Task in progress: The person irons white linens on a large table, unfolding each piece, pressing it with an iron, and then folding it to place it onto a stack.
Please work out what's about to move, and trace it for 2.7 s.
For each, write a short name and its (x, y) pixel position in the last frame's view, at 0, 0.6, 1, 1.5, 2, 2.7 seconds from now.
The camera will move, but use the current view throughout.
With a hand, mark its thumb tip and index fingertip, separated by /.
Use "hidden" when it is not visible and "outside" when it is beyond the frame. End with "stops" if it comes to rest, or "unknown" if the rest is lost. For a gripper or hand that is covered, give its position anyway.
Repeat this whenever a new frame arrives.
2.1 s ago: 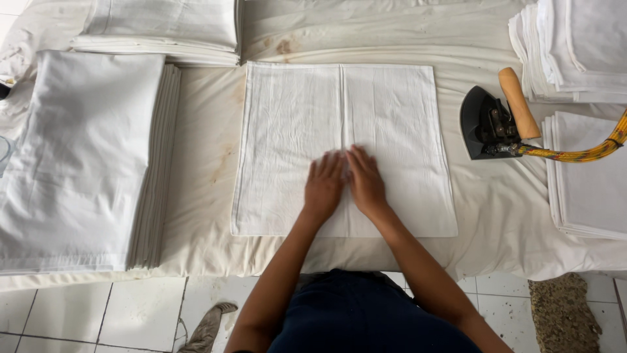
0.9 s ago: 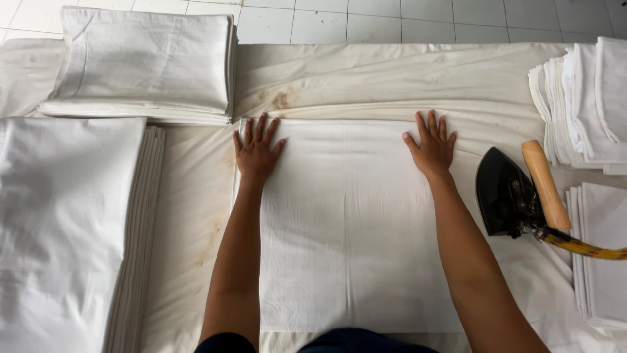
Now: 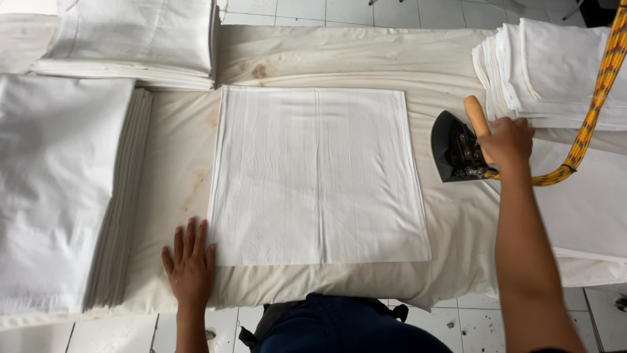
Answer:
black iron with wooden handle: (462, 145) (455, 144) (355, 180) (313, 97) (309, 159) (263, 116)
white striped linen: (317, 175) (311, 182) (306, 172) (302, 167) (297, 177) (289, 175)
right hand: (481, 138)/(494, 125) (471, 152)/(473, 140) (367, 171)/(350, 150) (314, 76)/(309, 65) (306, 145)/(306, 133) (254, 99)/(254, 85)

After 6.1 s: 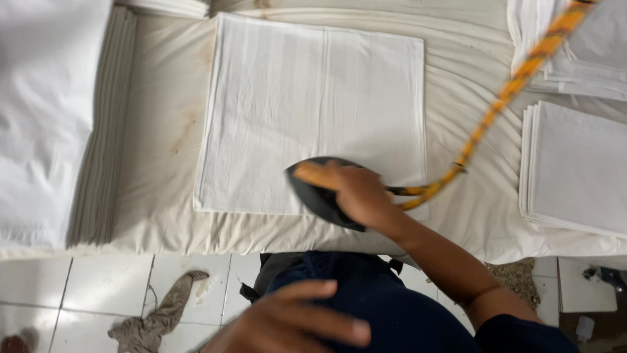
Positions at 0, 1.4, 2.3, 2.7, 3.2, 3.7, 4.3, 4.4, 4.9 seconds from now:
black iron with wooden handle: (326, 190) (494, 118) stops
white striped linen: (315, 120) (318, 126) (272, 127) (264, 121) (263, 117) (262, 121) (273, 127) (273, 128) (265, 125)
left hand: outside (439, 204)/(440, 200) (233, 194)/(225, 164) (206, 198)/(202, 186) (201, 186)/(195, 195) (204, 161)/(195, 173) (205, 102)/(198, 94) (208, 106)/(197, 81) (326, 203)/(318, 168)
right hand: (343, 184)/(300, 168) (445, 101)/(447, 87) (265, 50)/(269, 42) (220, 62)/(222, 60) (215, 60)/(218, 59) (217, 61)/(212, 57) (295, 51)/(308, 28) (296, 52)/(310, 30) (316, 43)/(323, 45)

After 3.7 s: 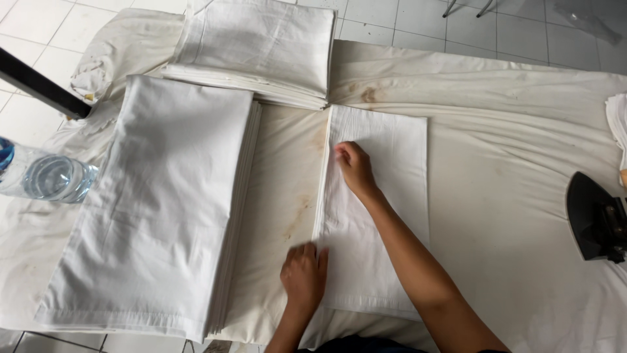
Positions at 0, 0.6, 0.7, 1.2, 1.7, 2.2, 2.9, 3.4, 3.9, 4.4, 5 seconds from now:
black iron with wooden handle: (599, 218) (599, 218) (599, 218) (599, 218) (599, 218) (599, 218) (598, 216) (452, 214) (431, 142) (478, 185) (454, 269)
white striped linen: (374, 210) (370, 209) (371, 210) (364, 207) (366, 209) (446, 241) (460, 246) (455, 250) (453, 241) (454, 244) (456, 236)
left hand: (324, 250)/(314, 262) (319, 187)/(315, 180) (326, 193)/(321, 171) (445, 305)/(441, 269) (432, 294)/(445, 294) (505, 326)/(510, 305) (412, 303)/(407, 277) (403, 301)/(401, 273) (400, 298)/(399, 271) stops
right hand: (340, 154)/(336, 149) (405, 143)/(418, 124) (405, 144)/(418, 125) (419, 134)/(425, 136) (423, 135)/(430, 135) (559, 176)/(571, 160) outside (482, 216)/(457, 191) (447, 136)/(440, 114) (498, 181)/(491, 158) (485, 274)/(462, 251)

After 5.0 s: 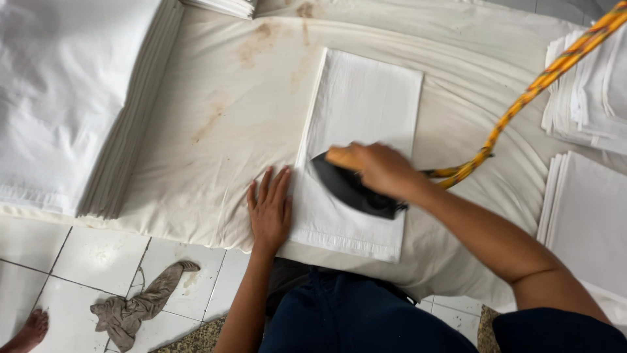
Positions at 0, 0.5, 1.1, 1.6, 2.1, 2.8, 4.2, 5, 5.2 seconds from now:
black iron with wooden handle: (355, 182) (387, 213) (321, 228) (412, 186) (475, 156) (482, 162) stops
white striped linen: (360, 149) (357, 150) (355, 159) (357, 155) (358, 155) (357, 148) (75, 85) (34, 80) (29, 78)
left hand: (289, 197)/(291, 171) (297, 206)/(289, 177) (271, 208)/(271, 191) (298, 263)/(288, 242) (344, 254)/(343, 250) (380, 235)/(369, 217) (42, 179)/(28, 168) outside outside
right hand: (364, 172)/(350, 152) (401, 210)/(393, 184) (333, 230)/(315, 200) (422, 179)/(424, 157) (496, 144)/(501, 131) (410, 97)/(415, 97) (153, 19)/(158, 13) (92, 133)/(104, 105) (78, 160)/(80, 140)

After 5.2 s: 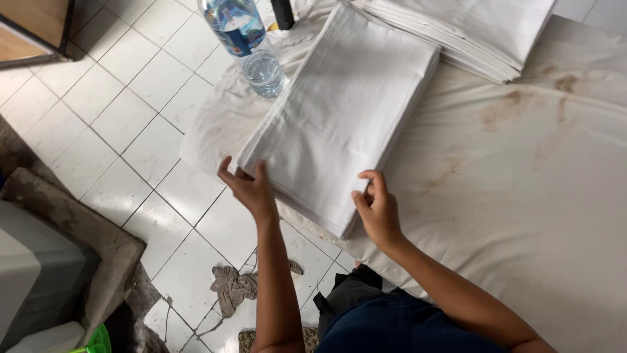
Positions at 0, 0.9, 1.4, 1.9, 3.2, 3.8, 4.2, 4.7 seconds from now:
white striped linen: (338, 118) (304, 105) stops
white wrinkled linen: outside outside outside outside outside (559, 154) (495, 190) (510, 191)
right hand: (357, 193)/(364, 177) (535, 252)/(533, 243) outside outside outside outside (564, 312)/(575, 310) (438, 264)/(443, 246)

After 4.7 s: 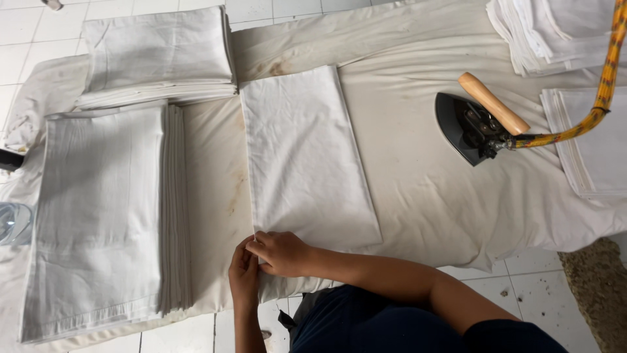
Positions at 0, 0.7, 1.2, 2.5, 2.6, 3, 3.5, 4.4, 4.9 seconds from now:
white wrinkled linen: (306, 160) (303, 163) (353, 163) (350, 174) (349, 175) (352, 177) (358, 168) (358, 159) (355, 164)
left hand: (254, 253)/(254, 237) (264, 249)/(252, 228) (261, 251)/(246, 228) (258, 128)/(250, 123) (258, 117)/(248, 113) (257, 103)/(246, 96) (257, 88)/(248, 82) (259, 233)/(253, 226) (253, 250)/(251, 242)
right hand: (261, 263)/(251, 247) (312, 204)/(307, 197) (502, 203)/(505, 199) (429, 76)/(446, 76) (418, 79)/(436, 79) (422, 70)/(430, 64) (436, 56)/(448, 42) (494, 182)/(505, 177) (509, 75)/(537, 50)

